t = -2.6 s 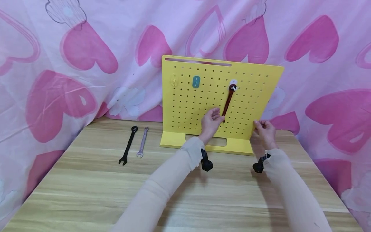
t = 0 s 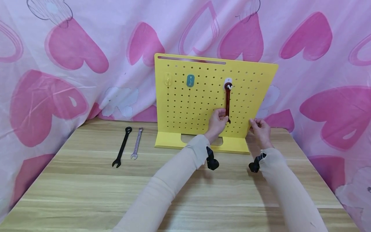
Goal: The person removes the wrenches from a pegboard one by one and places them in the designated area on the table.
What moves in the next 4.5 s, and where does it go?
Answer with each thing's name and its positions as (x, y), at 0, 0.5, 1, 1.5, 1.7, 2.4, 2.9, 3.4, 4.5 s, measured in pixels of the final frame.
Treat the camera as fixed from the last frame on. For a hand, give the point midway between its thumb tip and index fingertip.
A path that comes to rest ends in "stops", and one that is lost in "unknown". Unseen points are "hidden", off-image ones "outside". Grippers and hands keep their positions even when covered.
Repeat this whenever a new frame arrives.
red combination wrench: (228, 102) (226, 103) (225, 105) (225, 106) (226, 107) (226, 109) stops

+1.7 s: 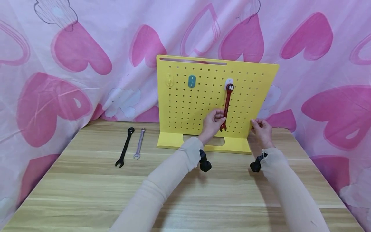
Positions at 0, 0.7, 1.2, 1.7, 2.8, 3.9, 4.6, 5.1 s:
red combination wrench: (227, 107) (227, 109) (227, 110) (228, 111) (229, 109) (204, 121) (181, 126) (163, 129)
left hand: (227, 116) (227, 117) (228, 119) (228, 119) (230, 118) (206, 129) (182, 134) (163, 136)

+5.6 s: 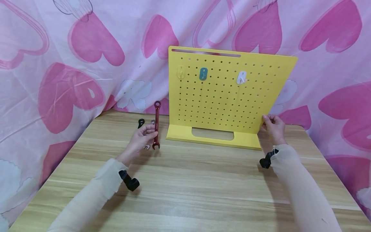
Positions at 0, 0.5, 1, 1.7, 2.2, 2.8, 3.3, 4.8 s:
red combination wrench: (157, 124) (144, 127) (133, 132) (126, 134) (124, 135) stops
left hand: (156, 131) (143, 133) (132, 136) (125, 138) (121, 138) (121, 138) stops

